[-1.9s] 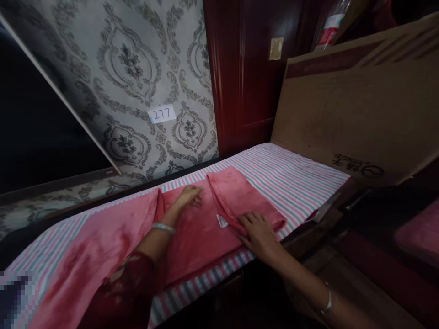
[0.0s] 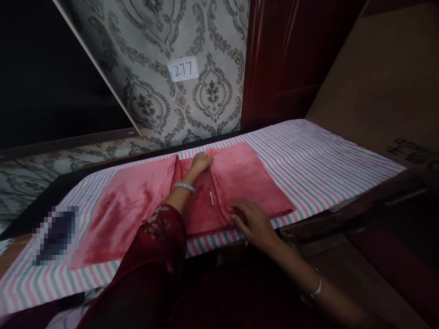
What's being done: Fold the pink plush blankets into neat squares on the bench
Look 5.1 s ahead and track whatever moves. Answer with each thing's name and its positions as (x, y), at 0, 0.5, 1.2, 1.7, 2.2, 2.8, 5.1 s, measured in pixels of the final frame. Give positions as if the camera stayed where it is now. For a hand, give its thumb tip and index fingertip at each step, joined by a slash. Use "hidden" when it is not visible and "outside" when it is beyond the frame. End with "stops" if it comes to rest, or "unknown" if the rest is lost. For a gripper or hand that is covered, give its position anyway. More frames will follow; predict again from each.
pink plush blanket: (189, 201) (187, 197) (185, 200) (188, 197) (191, 195) (185, 189) (248, 171)
left hand: (212, 160)/(209, 159) (212, 180)/(209, 181) (211, 181)/(208, 182) unknown
right hand: (231, 215)/(227, 211) (233, 210)/(230, 212) (216, 223)/(212, 202) (230, 210)/(225, 193) (230, 212)/(225, 194) (242, 198)/(242, 180) (301, 135)/(303, 131)

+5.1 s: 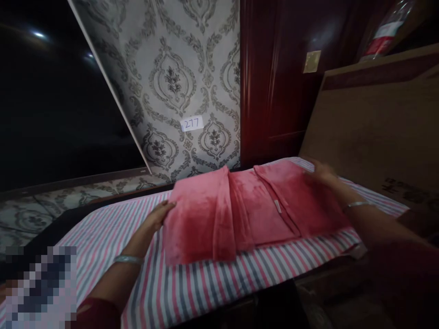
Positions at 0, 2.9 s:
pink plush blanket: (250, 210) (226, 225)
left hand: (178, 203)/(175, 201) (92, 264)/(85, 270)
right hand: (298, 174)/(299, 170) (250, 227)/(249, 230)

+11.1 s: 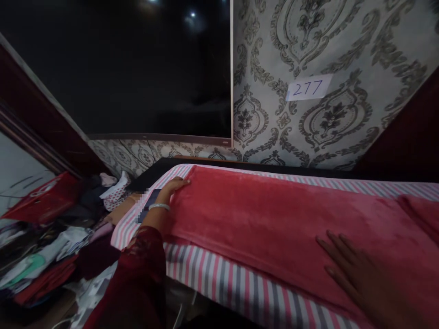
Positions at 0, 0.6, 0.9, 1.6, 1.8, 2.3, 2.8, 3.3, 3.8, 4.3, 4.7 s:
pink plush blanket: (309, 227) (339, 242) (381, 256) (417, 267) (413, 263) (408, 262) (410, 261) (402, 259) (414, 264) (418, 266) (415, 264)
left hand: (190, 183)/(183, 182) (201, 182)/(199, 178) (266, 192)/(268, 181) (292, 269)/(299, 231) (303, 274)/(296, 240) (312, 285)/(307, 258) (292, 262)/(295, 257) (305, 273)/(310, 264) (344, 295)/(353, 290) (244, 210)/(240, 203) (252, 232)/(244, 226)
right hand: (327, 269)/(316, 240) (335, 251)/(325, 229) (329, 220)/(322, 208) (290, 189)/(289, 183) (286, 186)/(282, 179) (283, 184)/(281, 176) (282, 186)/(282, 171) (292, 190)/(291, 174) (309, 191)/(306, 176) (305, 194)/(311, 178) (311, 200)/(316, 182)

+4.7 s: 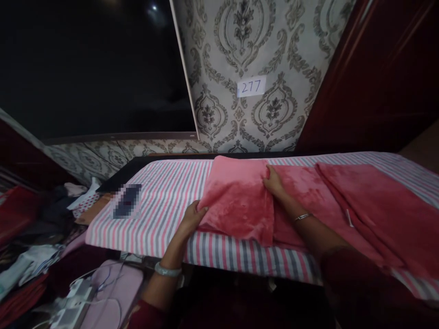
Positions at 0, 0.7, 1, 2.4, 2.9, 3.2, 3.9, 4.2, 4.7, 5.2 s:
pink plush blanket: (312, 206) (286, 201) (283, 194) (260, 200) (271, 208) (273, 207) (272, 206) (268, 206) (266, 207) (265, 204)
left hand: (212, 205)/(209, 204) (204, 230)/(201, 208) (201, 228)/(205, 212) (170, 232)/(177, 219) (174, 226)/(184, 208) (178, 225)/(188, 208) (184, 215)/(196, 201) (220, 181)/(222, 173) (237, 163)/(235, 159) (236, 160)/(236, 162)
right hand: (262, 178)/(265, 163) (217, 160)/(220, 164) (211, 161)/(215, 163) (197, 163)/(198, 165) (240, 176)/(240, 170) (234, 205)/(240, 188) (234, 215)/(236, 192) (231, 217)/(229, 199) (230, 219)/(227, 202) (235, 217)/(230, 200)

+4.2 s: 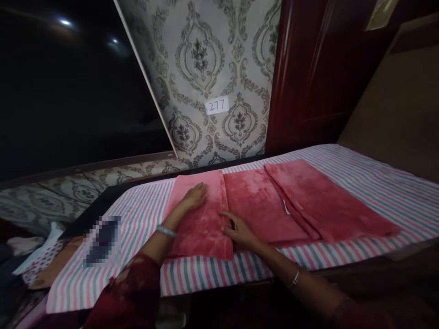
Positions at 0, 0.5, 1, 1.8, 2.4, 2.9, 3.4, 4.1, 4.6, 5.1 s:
pink plush blanket: (254, 210) (253, 211) (252, 209) (251, 209) (246, 209) (240, 209) (240, 211) (239, 210) (237, 211) (233, 210)
left hand: (206, 195)/(207, 187) (219, 174)/(217, 171) (218, 172)/(219, 174) (248, 178)/(248, 175) (277, 164)/(274, 165) (259, 168)/(256, 168) (257, 168)/(254, 169) (261, 183)/(260, 186) (260, 176)/(258, 181) (258, 163)/(254, 165)
right hand: (223, 230)/(218, 212) (222, 232)/(216, 215) (227, 229)/(219, 212) (281, 206)/(282, 185) (315, 215)/(300, 196) (284, 223)/(270, 211) (279, 227)/(271, 215) (282, 212)/(277, 210) (271, 212)/(267, 197) (264, 221)/(258, 202)

